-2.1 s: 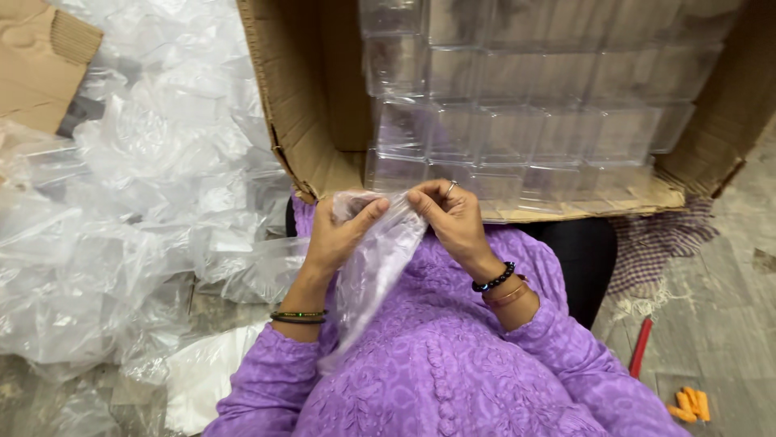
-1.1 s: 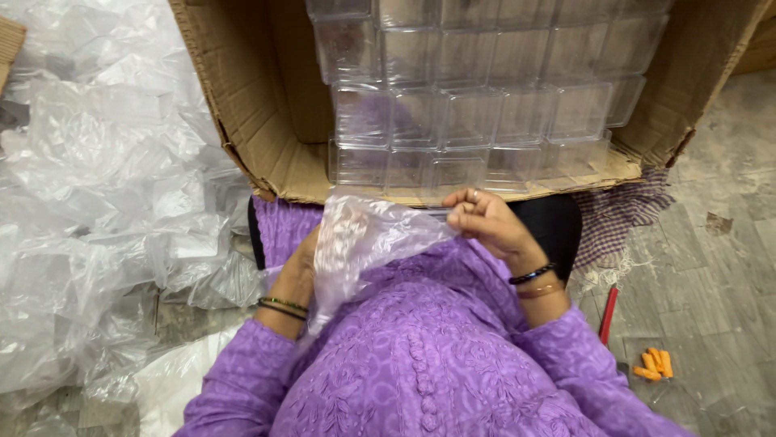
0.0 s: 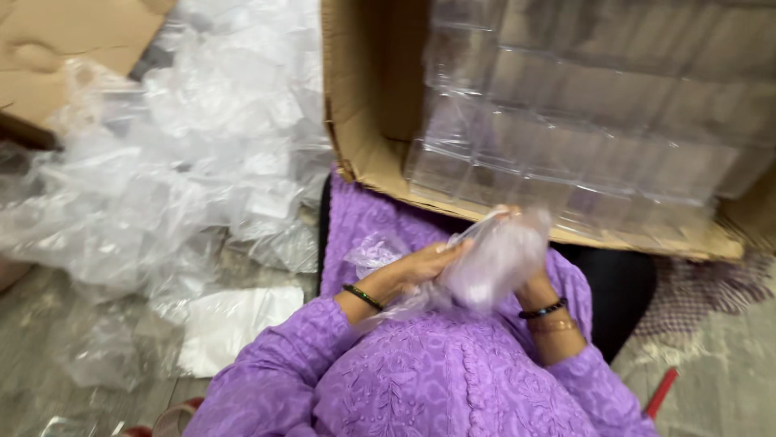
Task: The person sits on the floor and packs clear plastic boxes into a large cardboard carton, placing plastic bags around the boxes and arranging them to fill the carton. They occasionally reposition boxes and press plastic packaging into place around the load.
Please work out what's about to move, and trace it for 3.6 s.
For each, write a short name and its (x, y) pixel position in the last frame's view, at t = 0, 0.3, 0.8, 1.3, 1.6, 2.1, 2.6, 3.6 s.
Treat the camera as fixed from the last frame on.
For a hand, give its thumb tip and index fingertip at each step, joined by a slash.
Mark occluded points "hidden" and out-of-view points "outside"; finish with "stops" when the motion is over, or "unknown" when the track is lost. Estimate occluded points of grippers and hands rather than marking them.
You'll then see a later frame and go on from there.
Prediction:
clear plastic bag: (495, 257) (321, 157) (262, 133) (262, 133) (262, 133) (262, 133) (262, 133) hidden
clear plastic bag: hidden hidden hidden (391, 241) (411, 244) (412, 262) (462, 241) (682, 134)
clear plastic bag: hidden hidden hidden hidden (301, 240) (356, 245) (435, 290) (529, 162)
clear plastic box: (497, 261) (324, 151) (262, 131) (262, 131) (262, 131) (262, 131) (262, 131) hidden
left hand: (464, 247)/(477, 259) (302, 200)/(310, 181) (266, 149)/(266, 155) (406, 191)/(406, 183) (427, 196)/(415, 202) (452, 211)/(456, 235) (453, 229)/(464, 241) (662, 137)/(655, 136)
right hand: (488, 221)/(483, 210) (403, 220)/(408, 218) (428, 209)/(432, 211) (428, 204)/(423, 196) (455, 214)/(450, 219) (485, 211)/(474, 223) (549, 246)/(540, 258) (720, 172)/(700, 171)

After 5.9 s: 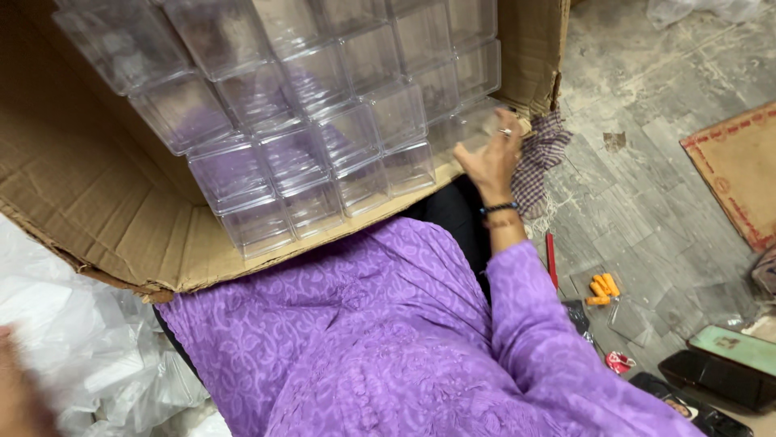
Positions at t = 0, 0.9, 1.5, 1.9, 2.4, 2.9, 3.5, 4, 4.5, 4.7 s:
clear plastic bag: hidden hidden (294, 334) (281, 346) (256, 356) (244, 363) (277, 367) (284, 308) (281, 244) (293, 250)
clear plastic box: (483, 127) (303, 259) (305, 279) (306, 280) (296, 280) (303, 295) (319, 318) (269, 93) (258, 102) (258, 102)
left hand: (60, 318)/(48, 310) (333, 285)/(300, 221) (275, 247)/(304, 225) (303, 291)/(270, 220) (287, 257)/(281, 225) (290, 254)/(320, 249) (289, 270)/(319, 258) (223, 236)/(255, 217) (203, 206)/(222, 171) (206, 207)/(239, 188)
right hand: (456, 143)/(495, 107) (337, 303)/(331, 227) (340, 324)/(310, 240) (341, 304)/(317, 243) (341, 296)/(313, 242) (344, 318)/(319, 264) (341, 324)/(299, 271) (283, 108)/(263, 46) (289, 230)/(288, 216) (297, 239)/(299, 218)

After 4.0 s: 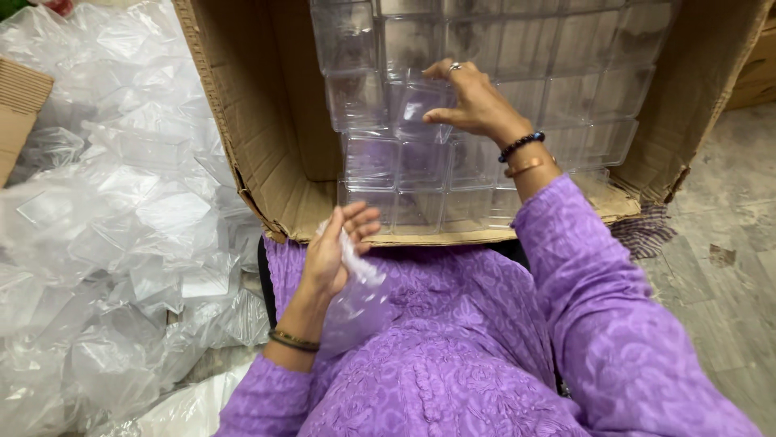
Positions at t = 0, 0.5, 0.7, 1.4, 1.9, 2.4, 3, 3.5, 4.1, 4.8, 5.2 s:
clear plastic bag: (358, 291) (386, 231) (396, 239) (415, 240) (417, 257) (422, 275) (416, 279) (423, 141) (387, 200) (285, 296) (278, 292)
clear plastic box: (424, 107) (423, 110) (423, 110) (423, 110) (423, 110) (423, 110) (423, 110) (423, 110) (389, 230) (292, 294) (285, 291)
left hand: (335, 210)/(362, 204) (345, 178)/(363, 156) (345, 180)/(369, 175) (406, 221)/(404, 209) (412, 226)/(400, 221) (409, 230)/(404, 232) (380, 220)/(390, 230) (394, 81)/(389, 80) (342, 133)/(349, 124) (267, 281)/(275, 281) (272, 265)/(272, 264)
right hand: (426, 122)/(432, 69) (394, 224)/(396, 212) (401, 234)/(409, 216) (425, 224)/(421, 218) (437, 219)/(433, 213) (437, 218)/(434, 224) (445, 212)/(442, 219) (465, 90)/(461, 98) (430, 126)/(429, 150) (320, 261)/(327, 269) (308, 304)/(295, 258)

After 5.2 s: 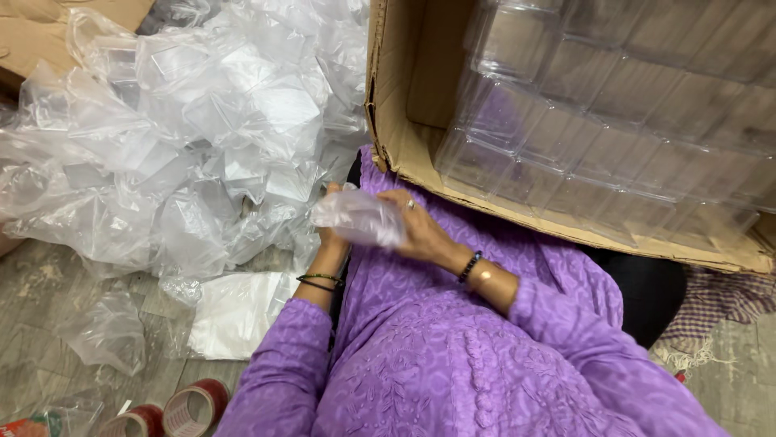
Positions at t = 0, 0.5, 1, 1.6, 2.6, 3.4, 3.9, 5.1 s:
clear plastic bag: (358, 218) (446, 203) (440, 224) (441, 236) (406, 240) (248, 67) (255, 72) (255, 72)
clear plastic bag: hidden hidden hidden (352, 237) (322, 236) (369, 206) (400, 185) (447, 267)
clear plastic box: (364, 220) (448, 203) (439, 208) (441, 214) (415, 240) (248, 67) (255, 71) (255, 71)
left hand: (348, 190)/(347, 190) (425, 238)/(427, 191) (440, 229)/(429, 168) (439, 229)/(440, 182) (418, 185)/(437, 195) (265, 56)/(228, 73) (396, 154)/(399, 143) (414, 238)/(424, 256)
right hand: (381, 239)/(383, 192) (480, 184)/(457, 173) (442, 244)/(462, 168) (443, 242)/(462, 180) (427, 270)/(436, 207) (421, 219)/(432, 170) (420, 174)/(413, 163) (508, 234)/(502, 233)

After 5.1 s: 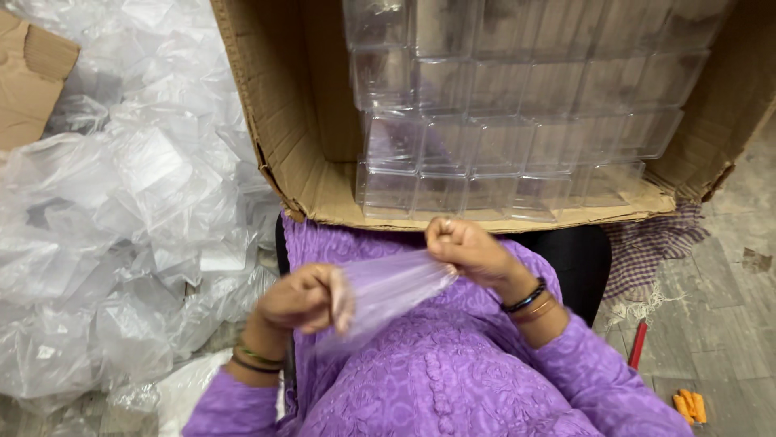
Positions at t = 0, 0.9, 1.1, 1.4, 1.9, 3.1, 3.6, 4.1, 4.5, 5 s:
clear plastic bag: (152, 164) (152, 164) (152, 164) (152, 164) (152, 164) (152, 164) (152, 164) (154, 153) (140, 144) (142, 151)
clear plastic bag: (382, 295) (333, 281) (306, 268) (302, 258) (275, 233) (263, 276) hidden hidden hidden hidden
clear plastic box: (152, 164) (152, 164) (152, 164) (152, 164) (152, 164) (152, 164) (152, 164) (153, 151) (138, 142) (140, 149)
heap of bagged clear boxes: (127, 218) (127, 218) (127, 218) (127, 218) (127, 218) (135, 236) (133, 233) (108, 218) (89, 214) (86, 212)
left hand: (339, 278)/(354, 292) (284, 223)/(295, 218) (279, 259)/(284, 252) (294, 249)/(290, 246) (277, 261)/(281, 249) (239, 308)/(246, 332) (214, 287)/(234, 292) (195, 248)/(205, 250) (186, 235)/(188, 233) (277, 202)/(292, 202)
right hand: (431, 246)/(428, 246) (361, 208)/(362, 211) (338, 244)/(342, 251) (333, 275)/(320, 233) (278, 227)/(281, 213) (271, 263)/(312, 273) (267, 237)/(282, 255) (259, 186)/(252, 210) (239, 185)/(242, 206) (273, 246)/(274, 219)

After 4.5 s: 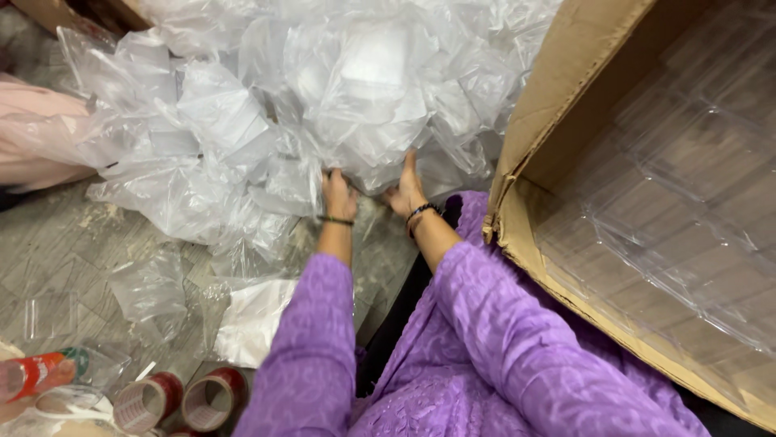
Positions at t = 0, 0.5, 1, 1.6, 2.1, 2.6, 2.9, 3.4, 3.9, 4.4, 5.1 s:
pack of white plastic bags: (267, 322) (267, 322) (267, 322) (284, 323) (289, 286) (471, 296) (465, 294) (463, 295) (448, 287) (458, 291) (465, 293)
heap of bagged clear boxes: (297, 109) (301, 110) (290, 117) (328, 184) stops
left hand: (334, 153)/(332, 148) (428, 169)/(437, 175) (418, 159)/(432, 170) (355, 320)/(307, 285) (319, 254)/(313, 240) (368, 296)/(412, 283) (391, 277)/(407, 257) (451, 287)/(446, 254) (459, 295)/(446, 255) (465, 295)/(444, 252) (466, 292)/(445, 248)
right hand: (412, 137)/(392, 150) (414, 223)/(426, 193) (417, 224)/(423, 197) (410, 240)/(407, 227) (547, 315)/(532, 296) (588, 298)/(537, 279) (568, 337)/(563, 324) (540, 324)/(526, 319) (496, 302)/(509, 291) (516, 314)/(523, 315) (549, 328)/(545, 313)

